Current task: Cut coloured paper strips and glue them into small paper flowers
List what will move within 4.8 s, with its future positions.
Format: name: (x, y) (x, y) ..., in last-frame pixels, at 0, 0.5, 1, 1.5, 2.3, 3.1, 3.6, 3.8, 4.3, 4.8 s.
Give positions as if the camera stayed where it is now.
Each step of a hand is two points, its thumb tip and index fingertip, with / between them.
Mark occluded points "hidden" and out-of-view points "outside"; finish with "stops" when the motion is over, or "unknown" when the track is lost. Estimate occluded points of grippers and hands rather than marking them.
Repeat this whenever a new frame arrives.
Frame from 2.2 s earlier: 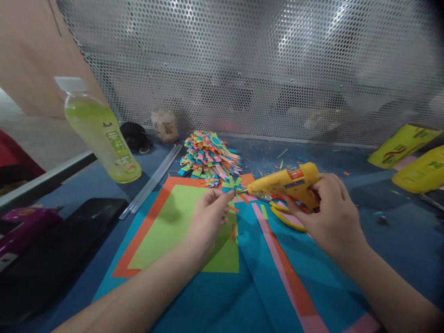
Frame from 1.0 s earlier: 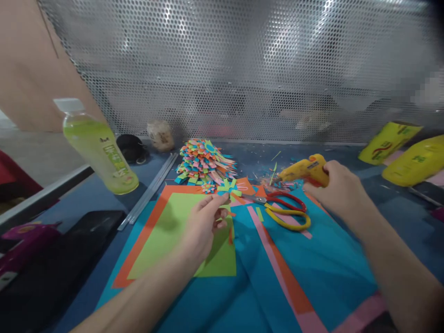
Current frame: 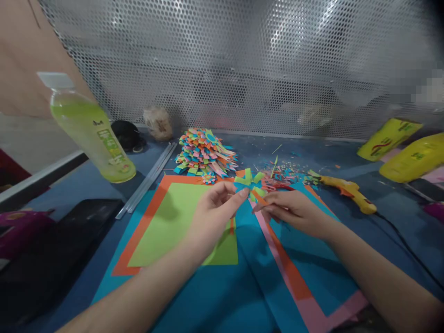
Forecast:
blue and green paper flower with orange centre: (250, 186) (254, 187) (261, 191) (264, 194) (264, 195) (266, 196) (263, 193) (263, 193) (259, 189) (264, 205)
left hand: (250, 189)/(238, 199) (253, 193)/(243, 200) (258, 198)/(248, 202) (260, 201)/(250, 206) (259, 200)/(248, 206) (260, 204)/(248, 212) (260, 200)/(250, 205) (259, 199)/(249, 204) (250, 196)/(245, 199) (249, 206)/(251, 221)
right hand: (266, 207)/(265, 220) (266, 213)/(273, 229) (264, 208)/(266, 221) (263, 208)/(277, 226) (265, 213)/(279, 228) (267, 210)/(277, 224) (267, 209)/(276, 227) (270, 209)/(275, 227) (272, 198)/(266, 208) (302, 226)/(289, 236)

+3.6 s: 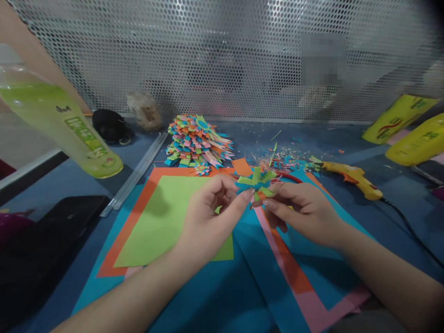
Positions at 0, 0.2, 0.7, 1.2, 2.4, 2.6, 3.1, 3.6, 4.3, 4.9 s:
blue and green paper flower with orange centre: (257, 184) (257, 184) (254, 179) (258, 198) (257, 202) stops
left hand: (254, 193)/(243, 199) (253, 191)/(242, 197) (242, 189)/(237, 192) (240, 200)/(243, 218) (242, 189)/(242, 172) (244, 189)/(242, 173) (243, 186)/(240, 171) (247, 193)/(242, 172) stops
right hand: (262, 202)/(273, 221) (265, 201)/(272, 221) (268, 189)/(262, 200) (302, 223)/(287, 234) (276, 212)/(264, 218) stops

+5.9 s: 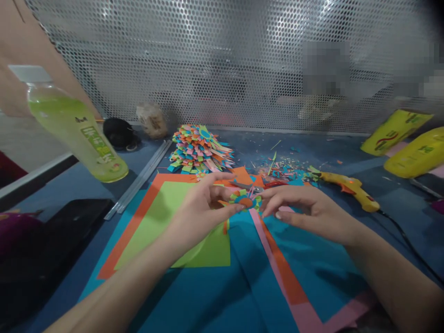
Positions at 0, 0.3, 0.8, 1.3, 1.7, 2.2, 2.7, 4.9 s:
blue and green paper flower with orange centre: (246, 201) (257, 224) (259, 232) (261, 235) (258, 230) (255, 224) (244, 208) (216, 233)
left hand: (247, 205)/(237, 179) (257, 225)/(236, 175) (257, 234)/(240, 177) (258, 235)/(240, 179) (258, 232)/(239, 179) (256, 226)/(238, 179) (248, 210)/(238, 184) (200, 208)/(212, 203)
right hand: (272, 213)/(266, 214) (272, 201)/(260, 187) (265, 213)/(253, 206) (269, 217)/(255, 217) (269, 207)/(266, 207) (290, 172)/(287, 195) (301, 210)/(308, 236) (338, 188)/(351, 193)

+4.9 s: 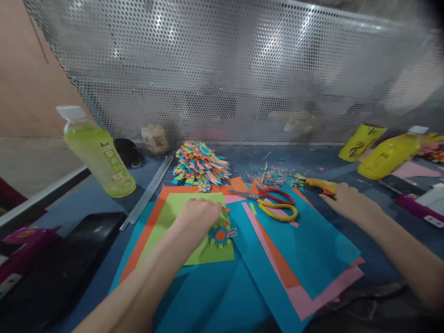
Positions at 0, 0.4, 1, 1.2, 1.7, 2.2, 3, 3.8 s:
yellow hot glue gun: (326, 187) (326, 187) (292, 164) (284, 162) (285, 183) (290, 181) stops
small orange paper strip: hidden hidden (219, 193) (223, 189) (234, 197) stops
left hand: (206, 214)/(216, 210) (214, 217)/(218, 210) (212, 196)/(217, 195) (218, 188)/(217, 190) (232, 194)/(231, 196) stops
right hand: (320, 191)/(331, 194) (320, 186)/(336, 191) (292, 179)/(301, 167) (276, 183)/(298, 166) (276, 198)/(289, 192) (280, 200)/(292, 189) stops

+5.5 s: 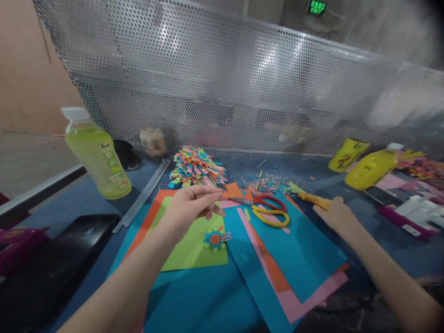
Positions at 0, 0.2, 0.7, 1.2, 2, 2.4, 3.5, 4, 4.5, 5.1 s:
blue and green paper flower with orange centre: (215, 240) (215, 240) (215, 240) (216, 237) (226, 245) (229, 234) (248, 212) stops
small orange paper strip: (228, 194) (226, 193) (218, 190) (217, 191) (218, 192) (222, 195) (236, 204) stops
left hand: (226, 194)/(222, 195) (223, 191)/(220, 192) (217, 187)/(213, 188) (216, 188)/(214, 189) (217, 188)/(214, 189) (219, 191)/(218, 191) (231, 200)/(232, 199) (234, 203)/(235, 201) (234, 200)/(236, 190) (235, 201)/(237, 193)
right hand: (316, 201)/(323, 201) (297, 207)/(302, 207) (220, 261)/(214, 235) (219, 240)/(214, 235) (227, 253)/(222, 237) (229, 238)/(230, 229) (246, 213)/(251, 197) (245, 213)/(251, 198) (245, 213)/(251, 198) (245, 209)/(251, 199)

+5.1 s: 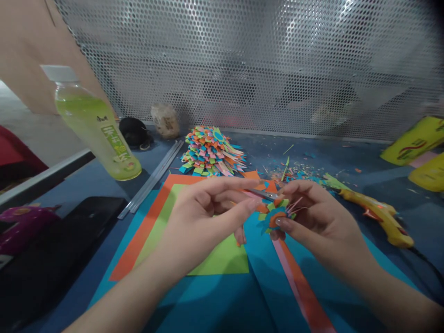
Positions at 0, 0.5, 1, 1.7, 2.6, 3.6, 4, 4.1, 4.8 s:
blue and green paper flower with orange centre: (276, 217) (276, 223) (268, 236) (269, 229) (267, 235) (266, 233) (268, 213) (269, 208) (268, 215)
small orange paper strip: (262, 207) (256, 212) (257, 224) (254, 221) (242, 225) (243, 224) (244, 208) (247, 203) (253, 202)
left hand: (260, 201)/(263, 188) (247, 189)/(256, 190) (256, 213)/(260, 200) (256, 214)/(256, 195) (259, 228)/(259, 192) (261, 231)/(260, 193) (243, 197)/(243, 176) (245, 195)/(243, 173) (252, 195)/(244, 179)
right hand: (275, 215)/(284, 198) (287, 233)/(281, 234) (301, 261)/(278, 254) (295, 250)/(277, 244) (294, 266)/(273, 257) (292, 267)/(273, 259) (276, 219)/(279, 215) (273, 215)/(279, 209) (265, 214)/(280, 209)

